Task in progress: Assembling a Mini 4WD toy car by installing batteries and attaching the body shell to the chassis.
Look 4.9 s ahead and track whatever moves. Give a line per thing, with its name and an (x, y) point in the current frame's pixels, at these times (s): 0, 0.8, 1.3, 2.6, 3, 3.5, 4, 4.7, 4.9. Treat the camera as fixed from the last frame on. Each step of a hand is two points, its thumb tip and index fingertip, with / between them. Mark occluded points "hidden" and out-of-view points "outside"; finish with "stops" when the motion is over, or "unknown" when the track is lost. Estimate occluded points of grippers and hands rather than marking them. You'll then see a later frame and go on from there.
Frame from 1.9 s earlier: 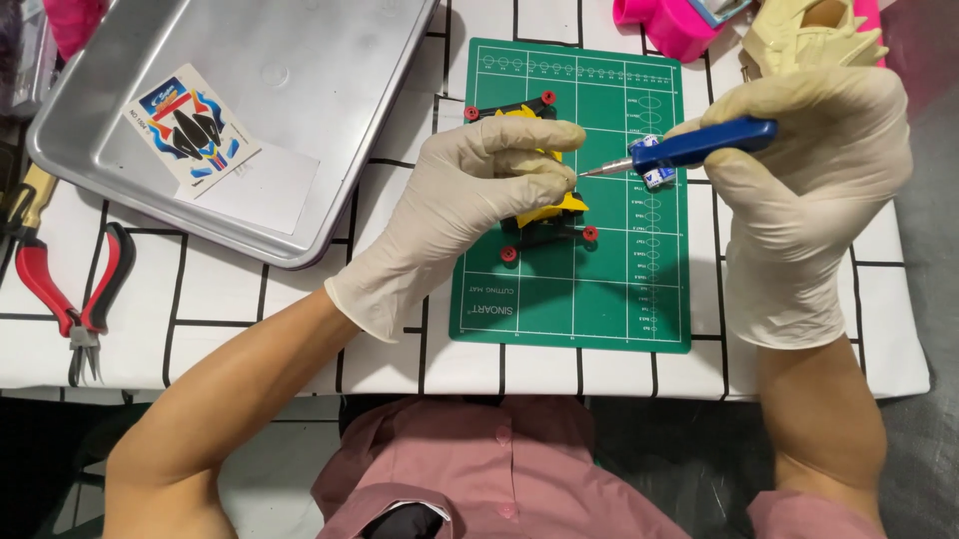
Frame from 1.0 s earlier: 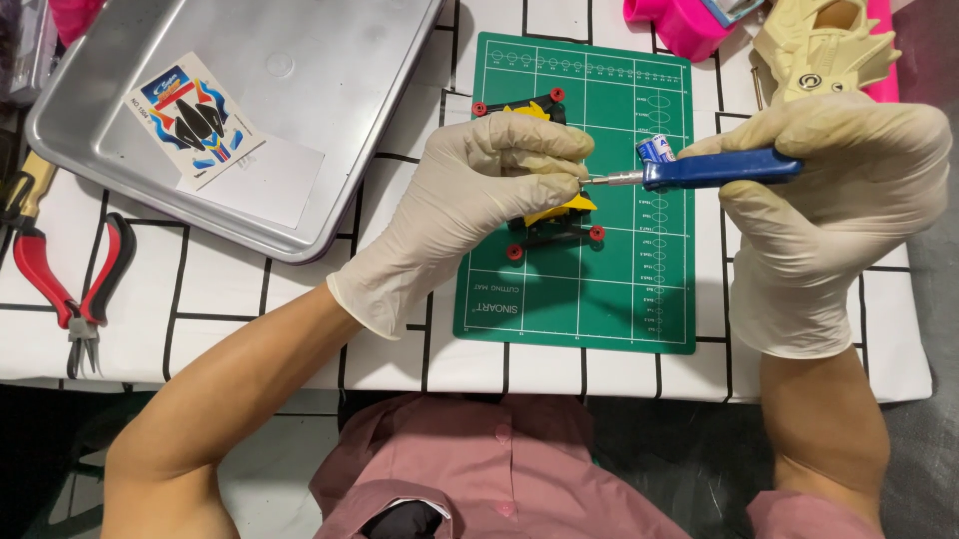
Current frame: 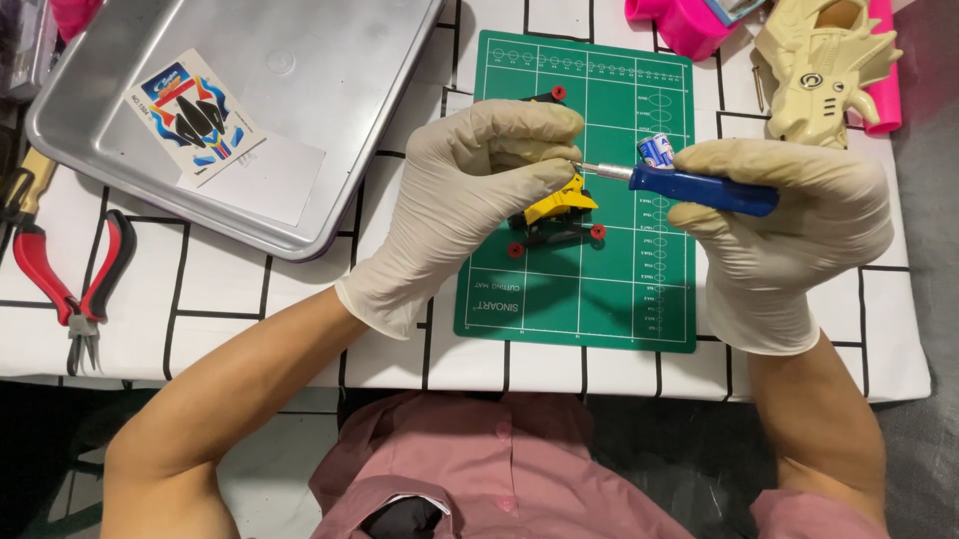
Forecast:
blue-handled screwdriver: (686, 187) (702, 174) (702, 172) (676, 184) (653, 192) (646, 194) stops
yellow and black toy car: (548, 192) (548, 192) (548, 192) (548, 192) (536, 157) stops
left hand: (572, 173)/(571, 125) (581, 194)/(581, 130) (578, 178)/(576, 131) (574, 267)/(600, 166) (562, 252)/(584, 162) (562, 244)/(581, 161) stops
right hand: (669, 207)/(720, 169) (672, 183)/(760, 123) (677, 187)/(760, 109) (658, 201)/(676, 133) (637, 218)/(642, 159) (631, 214)/(635, 163) (631, 213)/(636, 166) (639, 212)/(633, 165) (647, 204)/(635, 164)

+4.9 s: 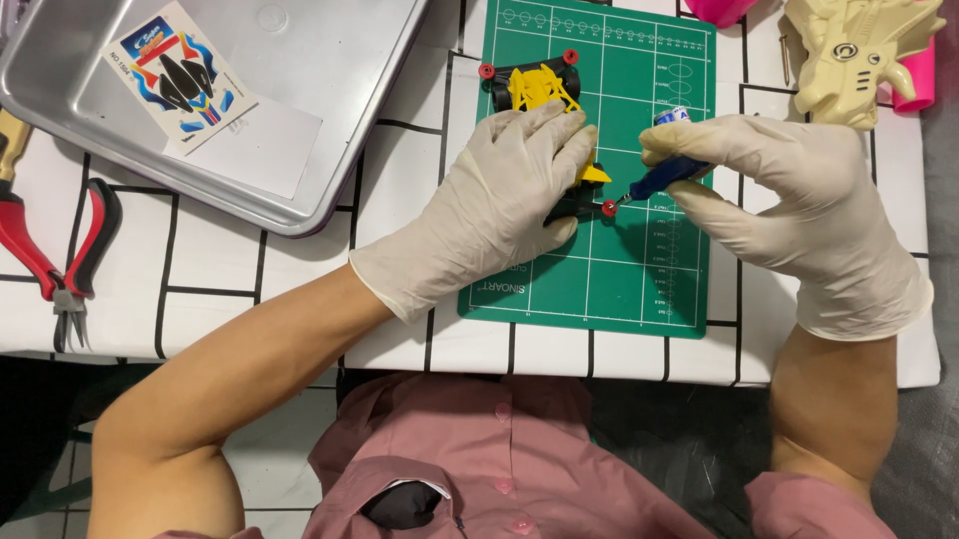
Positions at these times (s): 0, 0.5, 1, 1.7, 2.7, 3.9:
right hand: (666, 182)/(656, 138) (669, 186)/(667, 137) (658, 185)/(668, 123) (652, 178)/(658, 126) (665, 183)/(661, 133) (658, 202)/(658, 138)

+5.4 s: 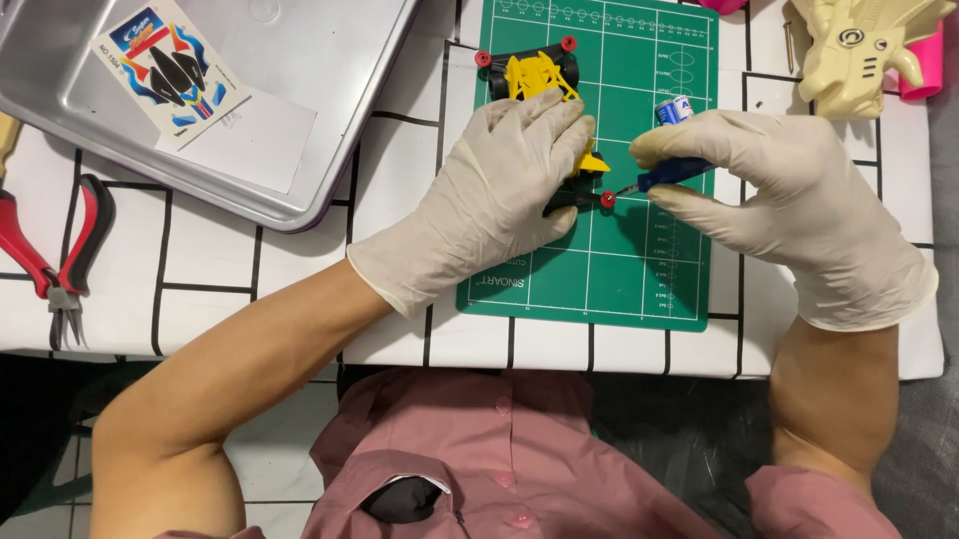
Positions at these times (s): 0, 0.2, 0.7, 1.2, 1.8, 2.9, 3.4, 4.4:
blue-handled screwdriver: (668, 174) (673, 170) (674, 167) (699, 141) (726, 109) (791, 80) (807, 87) (827, 67)
colorful sticker sheet: (169, 70) (169, 70) (169, 70) (169, 70) hidden outside outside hidden
white paper card: (261, 144) (261, 144) (261, 144) (261, 144) (261, 144) (261, 144) (240, 64) (245, 103)
left hand: (563, 209)/(586, 123) (564, 209)/(586, 123) (565, 206)/(587, 124) (597, 226)/(597, 114) (300, 114)/outside (190, 1)/outside (264, 128)/(248, 43) (161, 29)/outside
right hand: (646, 194)/(641, 147) (640, 201)/(645, 139) (639, 203)/(648, 131) (661, 169)/(690, 110) (713, 128)/(746, 99) (774, 111)/(805, 89) (781, 117)/(810, 94) (799, 95)/(826, 78)

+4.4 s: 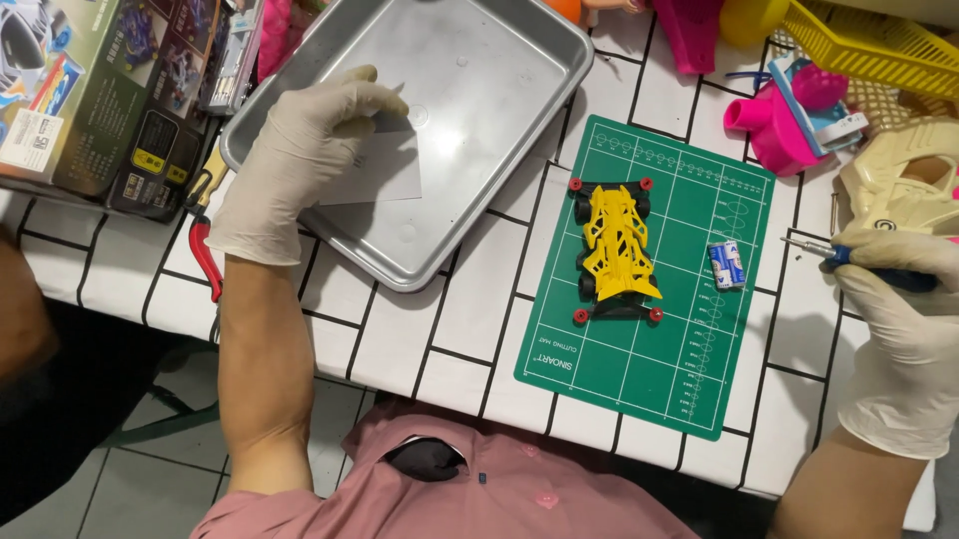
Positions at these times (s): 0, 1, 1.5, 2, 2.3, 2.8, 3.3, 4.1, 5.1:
blue-handled screwdriver: (857, 262) (853, 242) (793, 240) (775, 236) (772, 233) (789, 275) stops
gray cardboard box bottom: hidden hidden hidden hidden hidden hidden (588, 62) (557, 130) (485, 150)
left hand: (347, 130)/(399, 119) (423, 62)/(429, 54) unknown
right hand: (835, 264)/(860, 257) (848, 237)/(867, 226) (785, 239)/(792, 226) (765, 243)/(775, 227) (766, 243)/(776, 225) (739, 235)/(754, 213) (626, 304)/(649, 255) (617, 308)/(621, 270) (633, 289)/(631, 264)

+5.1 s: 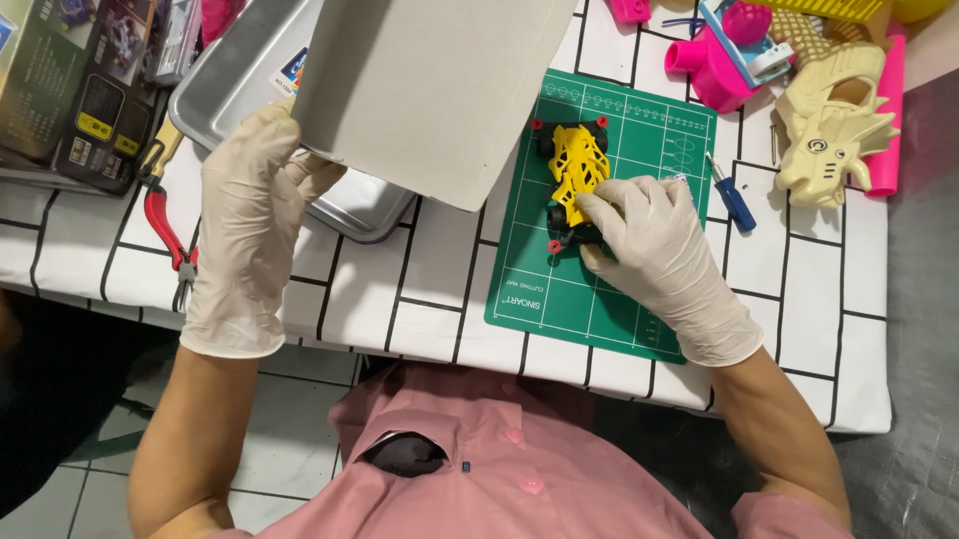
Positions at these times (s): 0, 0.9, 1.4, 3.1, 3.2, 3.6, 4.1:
yellow and black toy car: (575, 180) (676, 134) (670, 109) (588, 144) stops
colorful sticker sheet: (292, 72) (292, 72) (292, 72) (292, 72) (292, 72) (407, 77) (457, 24)
gray cardboard box bottom: (432, 82) (491, 123) (591, 166) (602, 177) stops
left hand: (300, 124)/(309, 104) (400, 207)/(388, 157) (513, 232)/(504, 194) unknown
right hand: (594, 228)/(588, 198) (682, 200)/(690, 158) (676, 184)/(683, 137) (688, 153)/(693, 136) (696, 151)/(699, 137) (694, 150)/(695, 138) (720, 145)/(717, 129)

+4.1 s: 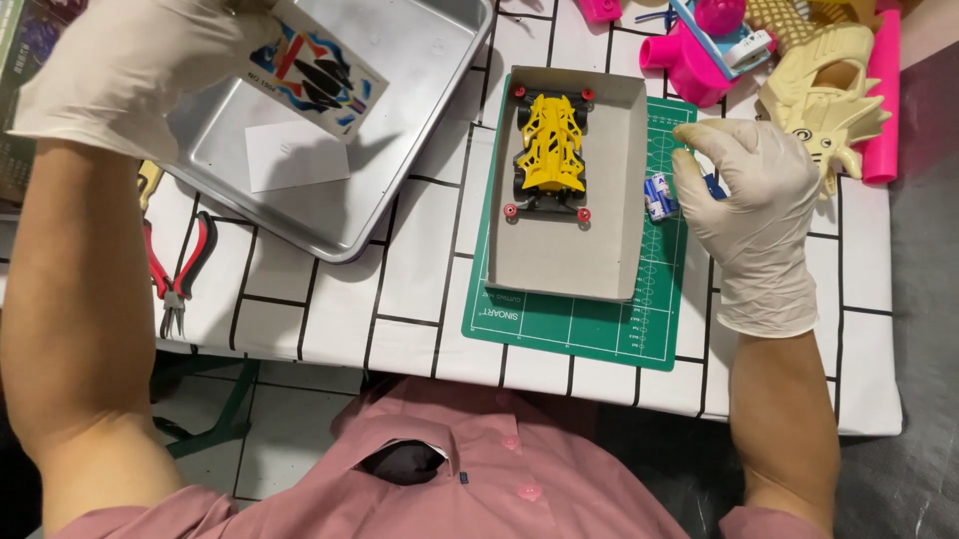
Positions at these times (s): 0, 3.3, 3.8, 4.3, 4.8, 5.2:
colorful sticker sheet: (312, 72) (554, 294) hidden hidden hidden hidden
printed Mini 4WD box lid: hidden (630, 135) (590, 163) (579, 172) (573, 171) (577, 161)
left hand: (266, 33)/(272, 24) outside/(559, 50) (511, 179)/(486, 116) (511, 199)/(494, 139) (510, 193)/(490, 135) (508, 178)/(502, 126)
right hand: (685, 146)/(679, 130) (713, 164)/(715, 85) (675, 203)/(665, 134) (654, 229)/(660, 155) (642, 221)/(651, 149) (646, 215)/(657, 129)

